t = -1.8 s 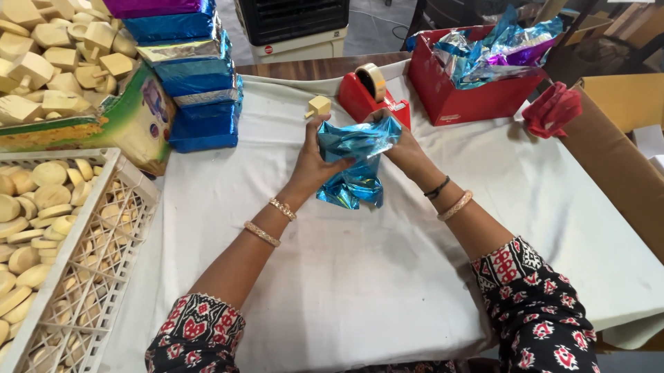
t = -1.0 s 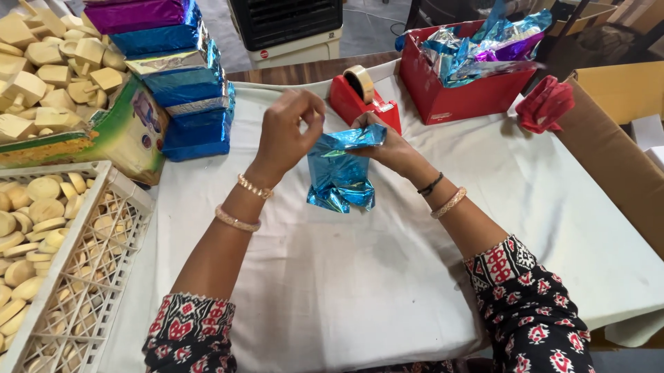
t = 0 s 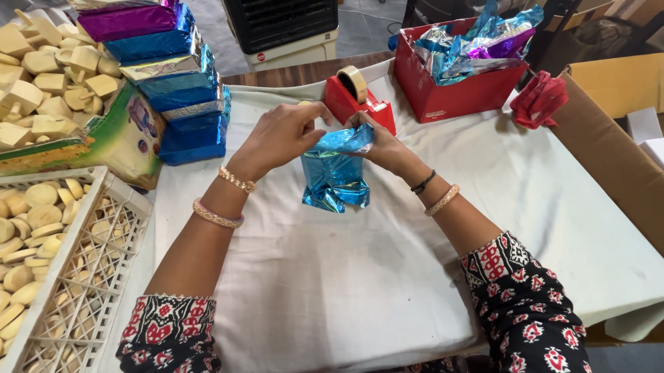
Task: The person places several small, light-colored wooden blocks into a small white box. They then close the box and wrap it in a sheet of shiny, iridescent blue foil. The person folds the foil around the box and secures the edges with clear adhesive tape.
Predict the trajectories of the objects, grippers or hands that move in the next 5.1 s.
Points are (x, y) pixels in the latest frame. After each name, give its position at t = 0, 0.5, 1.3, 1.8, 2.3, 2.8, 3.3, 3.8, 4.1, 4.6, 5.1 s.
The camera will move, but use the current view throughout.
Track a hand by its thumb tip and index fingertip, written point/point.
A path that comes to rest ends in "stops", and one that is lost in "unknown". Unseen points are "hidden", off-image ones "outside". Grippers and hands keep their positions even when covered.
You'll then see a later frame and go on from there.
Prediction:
left hand: (322, 132)/(326, 123) (326, 146)/(327, 137) (350, 192)/(350, 179) (344, 174)/(347, 150) (343, 173)/(346, 149) (351, 183)/(352, 148) (353, 184)/(351, 151) (354, 184)/(349, 147) (354, 185)/(347, 144) stops
right hand: (341, 151)/(345, 130) (340, 152)/(346, 131) (342, 151)/(345, 130) (345, 152)/(346, 131) (355, 143)/(349, 133) (355, 127)/(347, 115) (333, 114)/(340, 109) (331, 122)/(337, 118) (334, 139)/(338, 124) (336, 105)/(348, 99) (351, 116)/(353, 101)

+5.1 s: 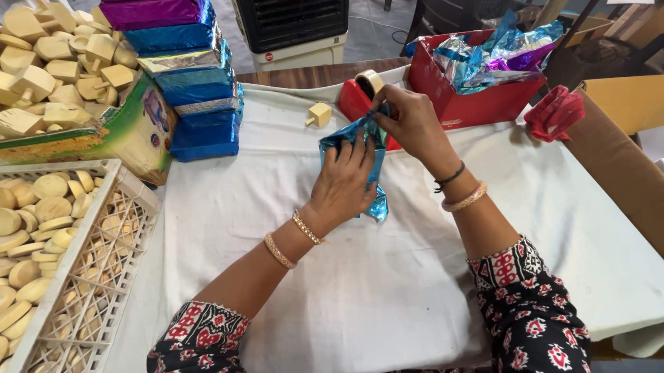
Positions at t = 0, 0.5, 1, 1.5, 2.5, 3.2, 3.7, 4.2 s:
left hand: (372, 183)/(369, 141) (371, 184)/(370, 138) (368, 180)/(360, 134) (356, 166)/(350, 120) (333, 109)/(328, 107) (334, 132)/(316, 104) (331, 138)/(331, 122) (329, 140)/(318, 122)
right hand: (375, 117)/(379, 102) (359, 125)/(360, 101) (375, 132)/(378, 118) (361, 136)/(361, 128) (363, 143)/(353, 137) (363, 138)/(339, 137) (362, 137)/(338, 134) (362, 141)/(347, 127)

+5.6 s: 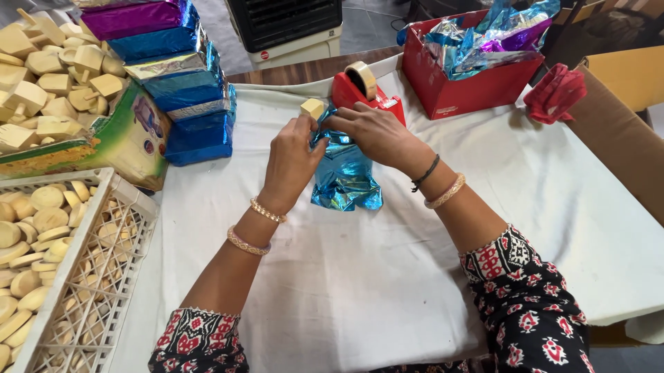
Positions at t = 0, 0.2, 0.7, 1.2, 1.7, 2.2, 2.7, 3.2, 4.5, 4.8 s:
left hand: (324, 139)/(315, 130) (323, 138)/(320, 133) (328, 131)/(315, 124) (323, 111)/(308, 107) (326, 112)/(317, 114) (319, 142)/(308, 130) (323, 137)/(323, 124) (329, 141)/(335, 127) (354, 163)/(345, 137) (351, 159)/(345, 129)
right hand: (351, 134)/(325, 125) (350, 134)/(333, 120) (355, 136)/(344, 122) (352, 137)/(341, 122) (352, 136)/(325, 129) (344, 134)/(318, 131) (351, 135)/(340, 117) stops

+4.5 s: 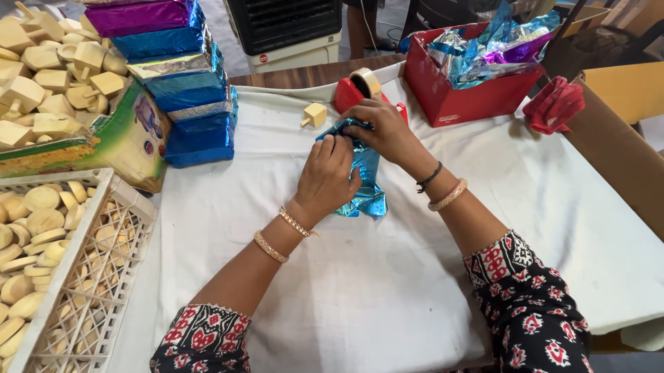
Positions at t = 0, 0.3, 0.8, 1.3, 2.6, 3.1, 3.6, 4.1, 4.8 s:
left hand: (356, 168)/(348, 143) (355, 164)/(349, 134) (330, 135)/(325, 108) (329, 132)/(329, 127) (338, 142)/(337, 129) (327, 142)/(333, 128) (335, 136)/(333, 128) (334, 138)/(334, 134) (335, 149)/(339, 143)
right hand: (346, 130)/(343, 119) (352, 129)/(345, 119) (365, 139)/(348, 122) (357, 130)/(353, 120) (367, 141)/(348, 128) (372, 143)/(351, 128) (357, 135)/(355, 122) (356, 139)/(358, 129) (365, 147)/(353, 143)

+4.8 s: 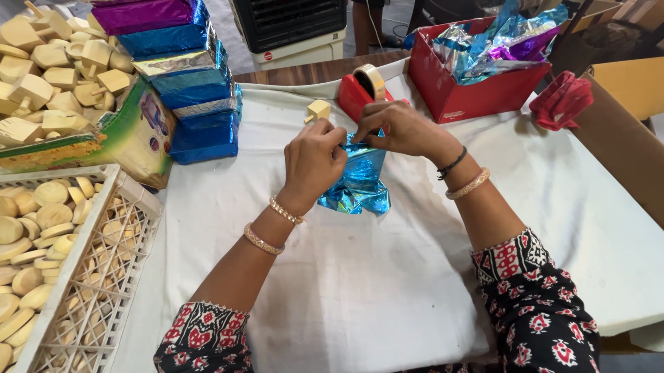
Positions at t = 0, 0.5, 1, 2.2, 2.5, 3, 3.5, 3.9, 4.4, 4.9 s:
piece of clear adhesive tape: hidden hidden hidden hidden (390, 98) (397, 98) (402, 104) (401, 110) (382, 108) (350, 134)
left hand: (338, 147)/(342, 141) (333, 159)/(336, 149) (347, 161)/(355, 137) (338, 160)/(353, 139) (339, 162)/(355, 141) (344, 161)/(357, 139) (344, 163)/(355, 142) (342, 162)/(354, 142) (341, 159)/(347, 145) (341, 160)/(348, 143)
right hand: (368, 145)/(356, 141) (367, 154)/(358, 147) (373, 152)/(360, 142) (403, 95)/(408, 95) (394, 99)/(402, 98) (401, 94)/(405, 95) (412, 101)/(420, 99) (407, 111)/(407, 115) (384, 112)/(390, 113) (350, 137)/(360, 130)

